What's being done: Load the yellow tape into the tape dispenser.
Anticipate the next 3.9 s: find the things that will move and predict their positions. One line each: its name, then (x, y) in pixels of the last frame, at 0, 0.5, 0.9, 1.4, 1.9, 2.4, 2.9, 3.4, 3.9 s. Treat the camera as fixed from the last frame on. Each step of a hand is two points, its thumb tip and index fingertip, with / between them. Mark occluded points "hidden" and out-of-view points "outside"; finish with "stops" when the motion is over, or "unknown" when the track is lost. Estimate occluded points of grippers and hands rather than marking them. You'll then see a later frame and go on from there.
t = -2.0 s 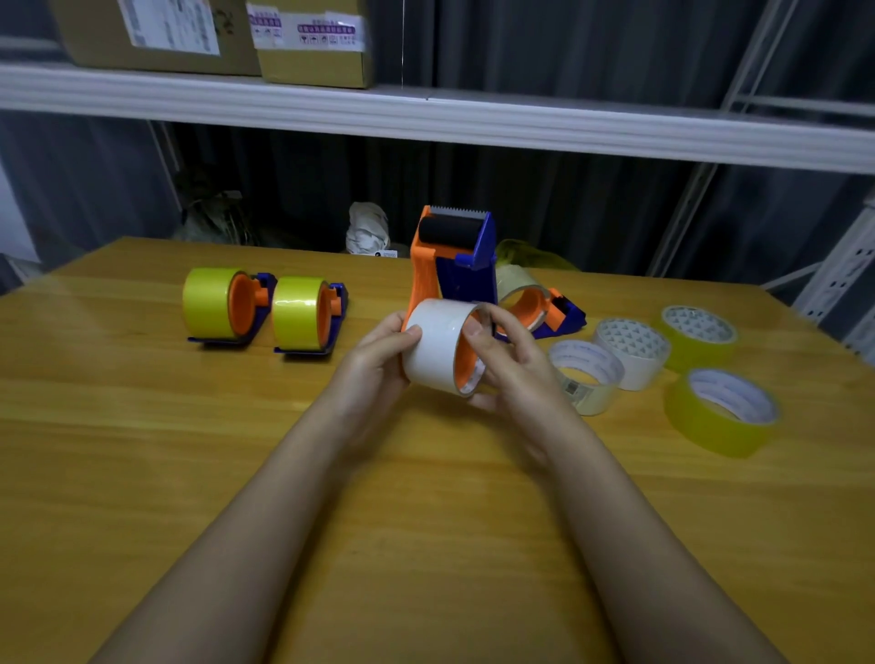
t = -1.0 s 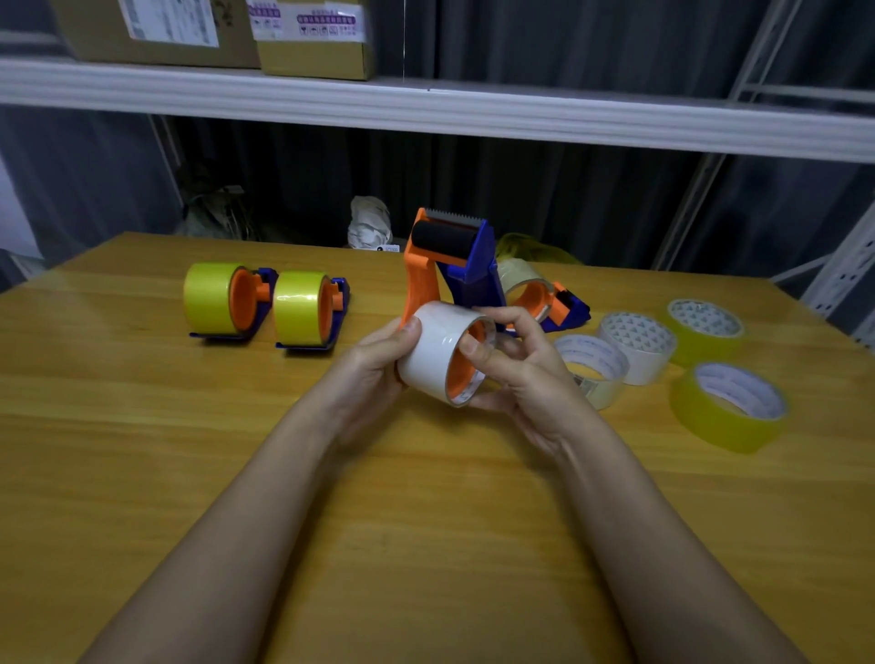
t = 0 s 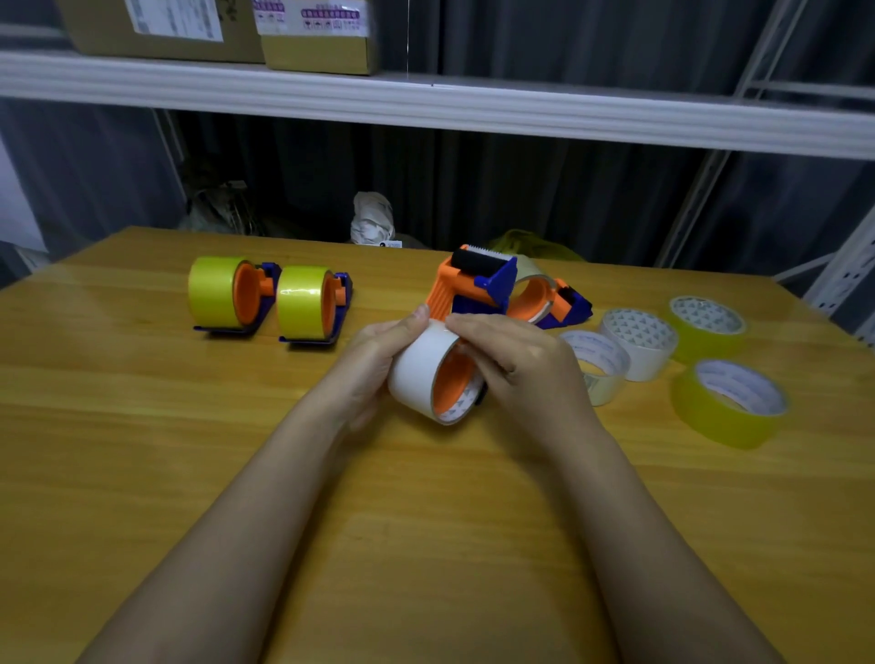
orange and blue tape dispenser: (462, 304) (465, 311) (444, 289) (442, 306) (448, 300) (431, 303) (429, 301) (397, 297) (422, 298)
white tape roll: (436, 372) (435, 377) (442, 347) (464, 359) (459, 350) (460, 341) (463, 339) (484, 351) (495, 357)
left hand: (431, 307)/(456, 330) (425, 311)/(449, 336) (410, 287)/(440, 307) (448, 321)/(466, 353) (418, 306)/(442, 346) (392, 282)/(414, 336) (393, 283)/(409, 338) (361, 276)/(379, 328) (394, 291)/(406, 338)
right hand: (468, 338)/(448, 314) (467, 339)/(460, 325) (412, 383)/(455, 286) (476, 298)/(458, 307) (463, 307)/(463, 307) (461, 310)/(470, 293) (470, 303)/(473, 291) (460, 338)/(499, 284) (460, 358)/(496, 318)

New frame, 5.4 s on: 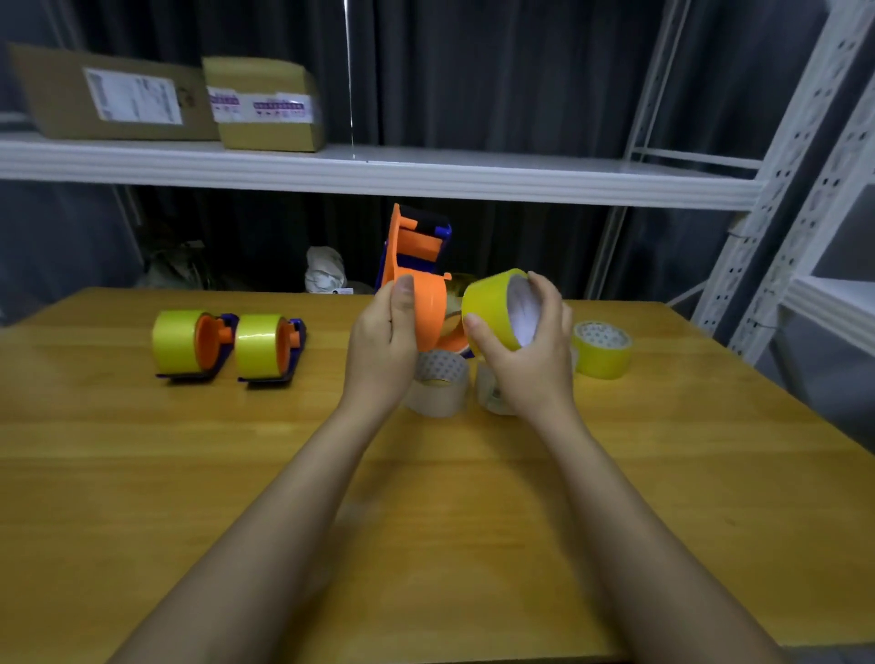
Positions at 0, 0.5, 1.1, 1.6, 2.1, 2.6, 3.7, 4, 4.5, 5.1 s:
orange and blue tape dispenser: (416, 281) (382, 300) (376, 311) (376, 317) (371, 324) (362, 318) (371, 319) (382, 336) (394, 343) (397, 335)
yellow tape roll: (500, 312) (428, 332) (406, 351) (400, 355) (396, 360) (382, 353) (377, 356) (376, 359) (373, 363) (363, 377)
left hand: (405, 283)/(421, 317) (368, 311)/(385, 339) (357, 324)/(381, 342) (345, 320)/(373, 341) (335, 319)/(362, 351) (315, 309)/(352, 328) (313, 326)/(341, 331) (321, 330)/(356, 336) (332, 340)/(362, 348) (334, 337)/(356, 344)
right hand: (470, 317)/(525, 271) (424, 306)/(440, 292) (394, 345)/(419, 308) (374, 377)/(425, 315) (368, 379)/(419, 307) (372, 383)/(404, 304) (348, 399)/(401, 299) (347, 399)/(400, 297) (346, 411)/(394, 307) (336, 412)/(383, 317)

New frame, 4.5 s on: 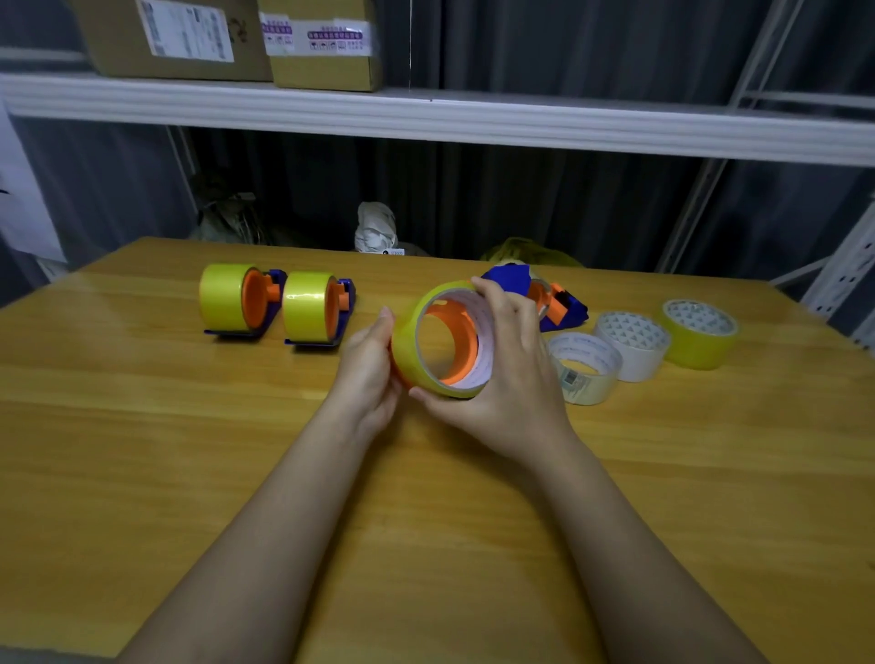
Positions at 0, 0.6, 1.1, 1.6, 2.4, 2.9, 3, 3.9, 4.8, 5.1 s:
orange and blue tape dispenser: (462, 315) (465, 305) (453, 311) (446, 301) (450, 291) (452, 291) (452, 290) (450, 269) (466, 286) (465, 287)
yellow tape roll: (443, 340) (431, 355) (443, 345) (480, 335) (489, 331) (485, 330) (487, 331) (434, 306) (447, 342) (443, 345)
left hand: (392, 307)/(425, 319) (394, 304)/(418, 313) (390, 293)/(423, 310) (427, 308)/(434, 295) (430, 305)/(440, 297) (425, 299)/(440, 296) (429, 303)/(446, 298) (393, 277)/(413, 274) (387, 281)/(450, 320) (377, 280)/(436, 333)
right hand: (407, 392)/(469, 273) (396, 393)/(457, 284) (411, 390)/(469, 270) (430, 371)/(505, 277) (429, 362)/(519, 275) (422, 363)/(510, 273) (423, 365)/(511, 275) (486, 306)/(531, 267) (465, 329)/(496, 278) (474, 328)/(481, 296)

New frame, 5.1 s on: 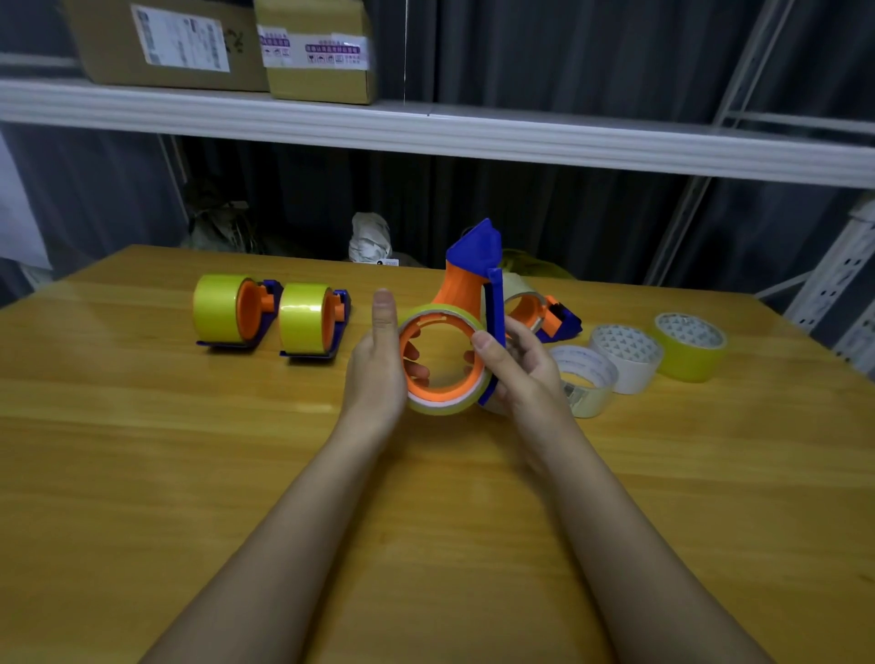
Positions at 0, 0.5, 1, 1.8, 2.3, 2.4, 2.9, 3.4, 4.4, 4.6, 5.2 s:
yellow tape roll: (443, 359) (446, 360) (448, 344) (448, 341) (454, 345) (449, 346) (458, 355) (451, 345) stops
left hand: (378, 295)/(435, 346) (384, 286)/(425, 342) (437, 317)/(447, 314) (442, 344)/(455, 307) (444, 344)/(462, 318) (439, 338)/(457, 317) (456, 353)/(470, 324) (442, 339)/(457, 318) (445, 341)/(463, 320) (435, 333)/(452, 317) (441, 336)/(459, 320)
right hand: (473, 342)/(480, 310) (474, 341)/(482, 310) (476, 336)/(516, 278) (427, 395)/(469, 291) (455, 361)/(476, 301) (443, 381)/(475, 297) (464, 350)/(472, 314) (443, 379)/(478, 303) (456, 356)/(472, 315) (431, 395)/(471, 301) (437, 378)/(474, 303)

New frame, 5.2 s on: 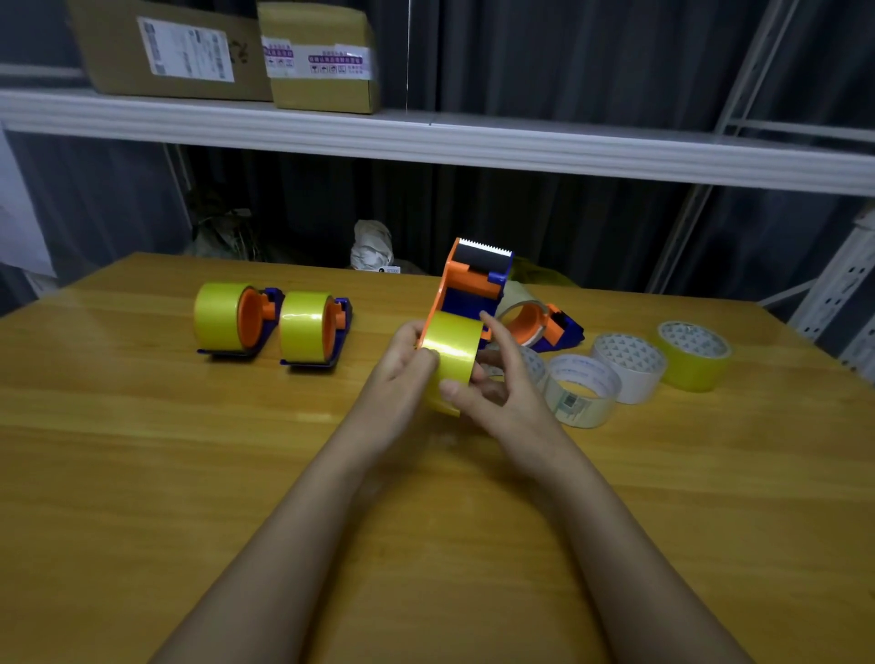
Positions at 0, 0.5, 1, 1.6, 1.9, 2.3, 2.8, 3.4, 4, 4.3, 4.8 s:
orange and blue tape dispenser: (465, 307) (470, 311) (458, 307) (476, 313) (463, 303) (470, 309) (472, 315) (444, 312) (458, 319) (460, 318) (473, 332)
yellow tape roll: (448, 360) (452, 364) (441, 360) (458, 368) (447, 358) (453, 364) (456, 368) (450, 360) (447, 371) (454, 370) (452, 386)
left hand: (441, 346)/(460, 330) (445, 354)/(462, 331) (438, 344)/(454, 329) (452, 358)/(470, 334) (437, 348)/(453, 330) (450, 356)/(464, 335) (448, 361)/(466, 335) (447, 335)/(457, 342) (447, 335)/(449, 353) (461, 361)/(469, 344) (456, 338)/(459, 365)
right hand: (438, 389)/(475, 312) (464, 364)/(470, 329) (428, 402)/(470, 309) (473, 347)/(464, 352) (436, 396)/(472, 316) (474, 349)/(462, 349) (465, 350)/(474, 336) (453, 378)/(460, 358) (451, 369)/(464, 359) (465, 359)/(471, 356) (466, 378)/(471, 361)

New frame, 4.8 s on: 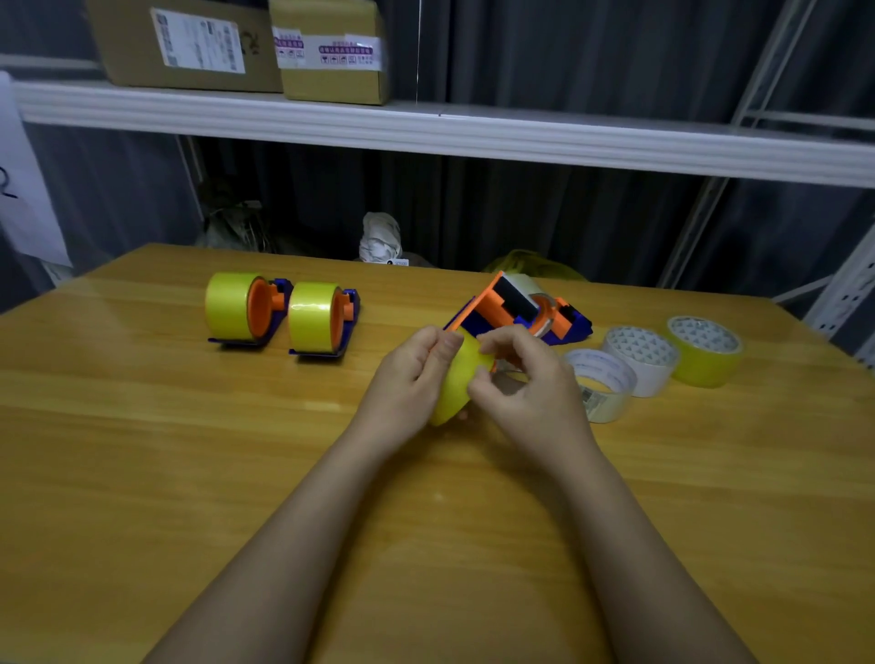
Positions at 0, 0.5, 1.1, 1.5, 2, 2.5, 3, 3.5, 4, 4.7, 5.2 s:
orange and blue tape dispenser: (480, 323) (490, 331) (488, 341) (468, 353) (466, 355) (467, 342) (465, 344) (475, 355) (457, 338) (458, 343) (462, 354)
yellow tape roll: (458, 376) (453, 386) (444, 385) (432, 403) (430, 403) (433, 392) (435, 398) (439, 402) (437, 385) (437, 393) (445, 402)
left hand: (462, 329)/(465, 356) (452, 329)/(469, 370) (441, 329)/(446, 381) (435, 344)/(429, 393) (439, 341)/(419, 400) (432, 359)/(455, 363) (438, 360)/(460, 385) (446, 364)/(467, 379) (435, 356)/(449, 366) (440, 370)/(450, 370) (451, 381)/(453, 393)
right hand: (471, 369)/(477, 352) (480, 365)/(469, 342) (426, 391)/(448, 349) (447, 388)/(439, 371) (390, 446)/(423, 364) (437, 388)/(452, 341) (450, 382)/(450, 353) (439, 395)/(444, 364) (437, 376)/(449, 350) (448, 375)/(457, 364) (473, 365)/(466, 367)

